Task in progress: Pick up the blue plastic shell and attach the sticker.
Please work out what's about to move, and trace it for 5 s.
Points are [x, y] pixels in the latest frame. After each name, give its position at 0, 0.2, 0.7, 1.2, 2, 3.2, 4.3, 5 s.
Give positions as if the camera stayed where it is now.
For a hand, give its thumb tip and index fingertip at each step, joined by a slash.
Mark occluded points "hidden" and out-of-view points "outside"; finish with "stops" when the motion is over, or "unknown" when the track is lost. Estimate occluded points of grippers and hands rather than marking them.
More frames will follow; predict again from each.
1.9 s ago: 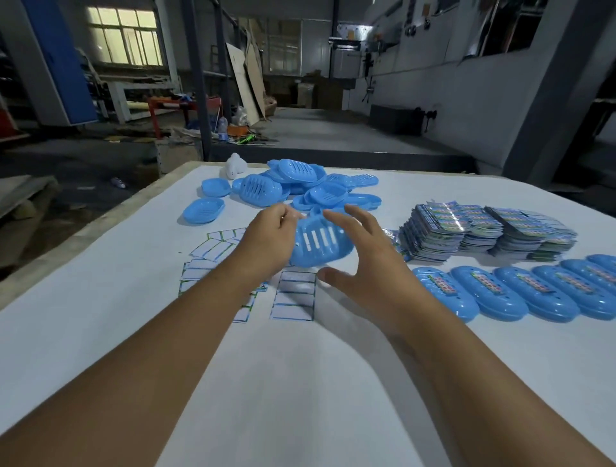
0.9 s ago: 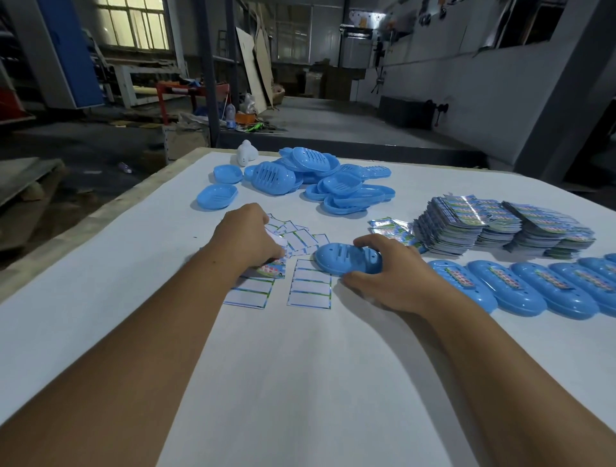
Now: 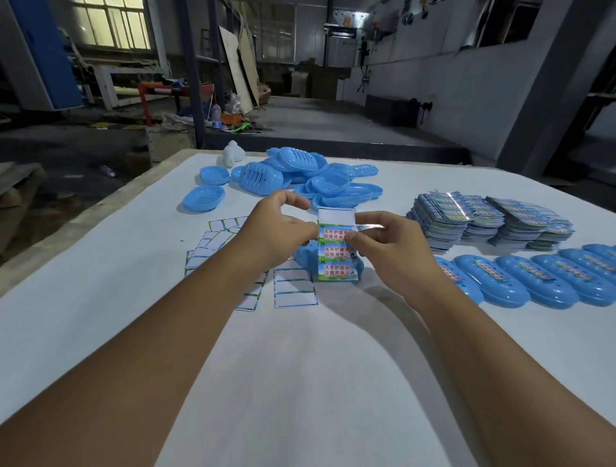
sticker backing sheet: [337, 245] [337, 245] [343, 247] [328, 240] [270, 262] hidden hidden hidden
colorful label sticker: [336, 234] [336, 235] [341, 239] [347, 230] [353, 233] [341, 236] [326, 251] [324, 249]
colorful label sticker: [338, 272] [339, 272] [343, 273] [328, 263] [272, 271] hidden hidden hidden
left hand: [318, 228]/[309, 208] [319, 232]/[311, 209] [328, 234]/[321, 216] [324, 229]/[324, 223] [279, 237]/[272, 231] [331, 226]/[328, 237] [319, 240]/[312, 254] [321, 233]/[304, 231]
right hand: [347, 232]/[352, 219] [346, 230]/[352, 216] [341, 234]/[345, 254] [360, 228]/[357, 247] [368, 234]/[372, 250] [356, 232]/[357, 249] [337, 249]/[347, 263] [331, 240]/[345, 232]

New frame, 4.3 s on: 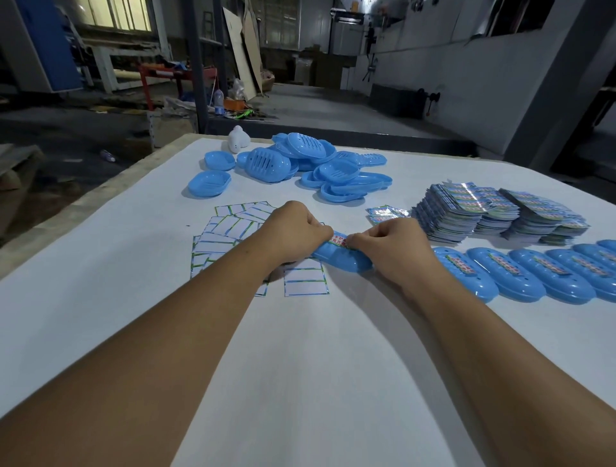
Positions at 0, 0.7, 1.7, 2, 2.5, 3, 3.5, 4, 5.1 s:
blue slotted plastic shell: [340, 253] [338, 253] [421, 261] [445, 259] hidden hidden hidden hidden hidden
blue slotted plastic shell: [342, 195] [342, 195] [342, 195] [342, 195] [342, 195] [345, 197] [346, 184] [349, 223] [349, 254]
sticker backing sheet: hidden hidden hidden hidden hidden hidden [285, 248] hidden [323, 218]
blue slotted plastic shell: [353, 187] [353, 187] [353, 187] [353, 187] [353, 187] [353, 187] [349, 178] [338, 185] [338, 185]
left hand: [329, 228]/[322, 243] [331, 222]/[314, 219] [315, 217]/[306, 224] [315, 219]/[307, 226] [329, 197]/[325, 193] [338, 199]/[331, 190] [319, 164]/[322, 175] [297, 191]/[309, 217] [326, 220]/[305, 189]
right hand: [348, 238]/[358, 253] [342, 228]/[357, 221] [408, 265]/[406, 248] [442, 261]/[421, 229] [385, 241]/[371, 228] [375, 234]/[370, 219] [374, 231]/[374, 213] [344, 237]/[353, 204] [344, 228]/[350, 210]

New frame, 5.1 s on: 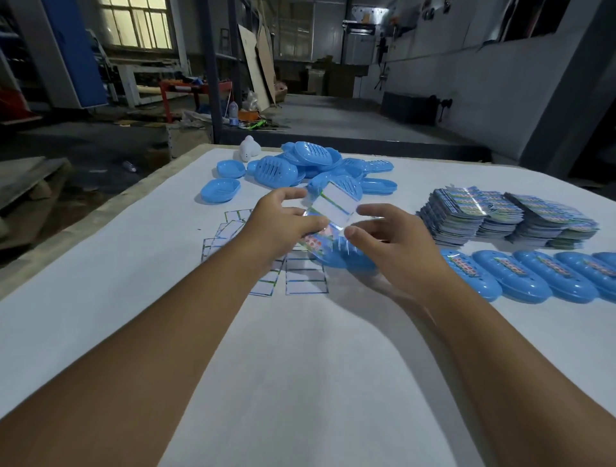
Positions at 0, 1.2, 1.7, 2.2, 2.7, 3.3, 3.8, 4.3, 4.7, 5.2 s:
sticker backing sheet: [324, 221] [353, 226] [339, 227] [319, 218] [321, 226] hidden hidden [255, 259] stops
colorful label sticker: [324, 231] [349, 237] [346, 232] hidden hidden [352, 233] [352, 233] [354, 225] [350, 239] [350, 245]
colorful label sticker: [312, 243] [349, 253] [331, 246] [312, 236] [310, 242] hidden hidden hidden hidden hidden
left hand: [328, 223]/[309, 194] [337, 226]/[334, 200] [326, 217]/[335, 218] [306, 214]/[313, 199] [309, 220]/[318, 208] [345, 224]/[341, 230] [352, 225]/[353, 232] [348, 214]/[346, 228] [343, 231]/[338, 242] [338, 240]/[334, 250]
right hand: [344, 230]/[351, 213] [341, 226]/[348, 242] [357, 232]/[351, 247] [368, 236]/[363, 255] [378, 229]/[377, 249] [364, 233]/[373, 250] [353, 228]/[357, 244] [365, 222]/[365, 238] [361, 230]/[372, 250] [359, 237]/[368, 252]

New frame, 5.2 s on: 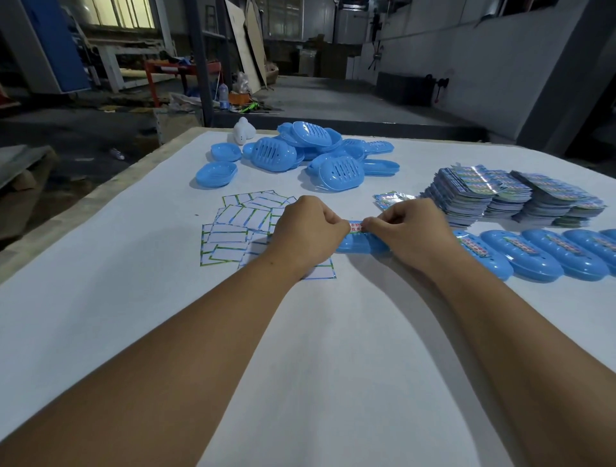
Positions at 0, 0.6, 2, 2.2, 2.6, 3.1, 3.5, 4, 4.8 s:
blue slotted plastic shell: [216, 174] [216, 174] [216, 174] [216, 174] [211, 167] [293, 173] [351, 211] [352, 217] [343, 237]
sticker backing sheet: [257, 246] [257, 246] [257, 246] [257, 246] [257, 246] [257, 246] hidden hidden [294, 224]
left hand: [343, 223]/[339, 233] [352, 215]/[335, 216] [320, 199]/[314, 205] [266, 175]/[263, 182] [218, 186]/[208, 181] [294, 186]/[282, 183] [335, 221]/[324, 216] [328, 184]/[320, 207] [294, 222]/[268, 205]
right hand: [365, 219]/[374, 235] [357, 219]/[380, 215] [434, 237]/[418, 215] [397, 217]/[391, 216] [389, 216]/[383, 212] [371, 217]/[372, 193] [364, 226]/[361, 216] [347, 240]/[360, 193] [349, 243]/[352, 214]

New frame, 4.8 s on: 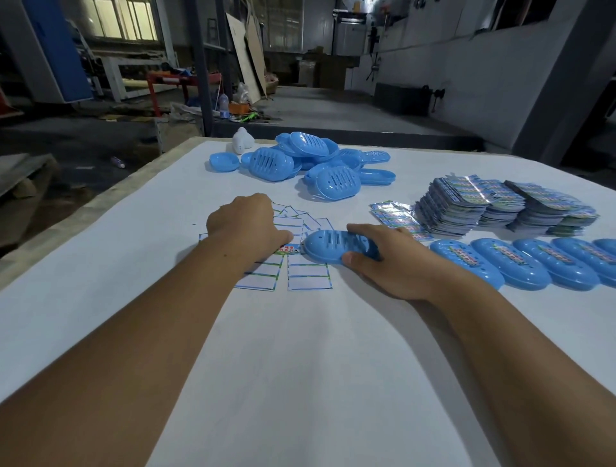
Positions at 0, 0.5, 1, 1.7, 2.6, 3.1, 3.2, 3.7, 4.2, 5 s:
sticker backing sheet: [290, 234] [288, 232] [323, 202] [350, 196] [343, 199] [339, 197] [340, 197] [353, 191] stops
colorful label sticker: [289, 248] [284, 247] [324, 231] [349, 221] [348, 230] hidden hidden hidden [351, 231] [352, 226]
left hand: [291, 232]/[264, 214] [299, 234]/[274, 200] [333, 206]/[329, 198] [326, 215]/[323, 232] [345, 222]/[348, 227] [346, 227]/[353, 233] [346, 227]/[352, 231] [348, 219]/[350, 224] [343, 221]/[347, 224] [346, 216]/[348, 221]
right hand: [345, 252]/[348, 223] [343, 253]/[347, 225] [340, 223]/[344, 212] [365, 212]/[368, 203] [354, 222]/[351, 237] [357, 230]/[359, 244] [357, 232]/[362, 244] [360, 224]/[356, 234] [357, 226]/[355, 241] [357, 220]/[352, 231]

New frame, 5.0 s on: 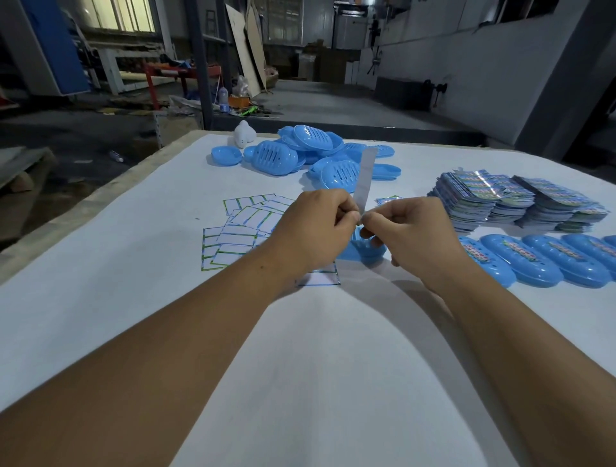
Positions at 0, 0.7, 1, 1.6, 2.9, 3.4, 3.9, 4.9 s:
blue slotted plastic shell: [353, 246] [353, 246] [353, 246] [353, 246] [353, 246] [351, 245] [351, 246] [386, 252]
sticker backing sheet: [365, 182] [297, 216] [296, 222] hidden hidden hidden hidden hidden
colorful label sticker: [361, 221] [363, 212] [363, 215] [367, 215] [361, 214] [349, 232] [349, 234] hidden
left hand: [354, 211]/[356, 216] [286, 207]/[264, 217] [293, 206]/[277, 210] [363, 212]/[369, 217] [355, 205]/[346, 216] [338, 226]/[336, 239] [335, 229]/[327, 240] [326, 227]/[323, 228]
right hand: [366, 215]/[361, 226] [379, 218]/[375, 231] [380, 220]/[376, 235] [371, 216]/[372, 233] [369, 207]/[378, 229] [358, 228]/[369, 244] [357, 231]/[366, 246] [361, 239]/[384, 229]

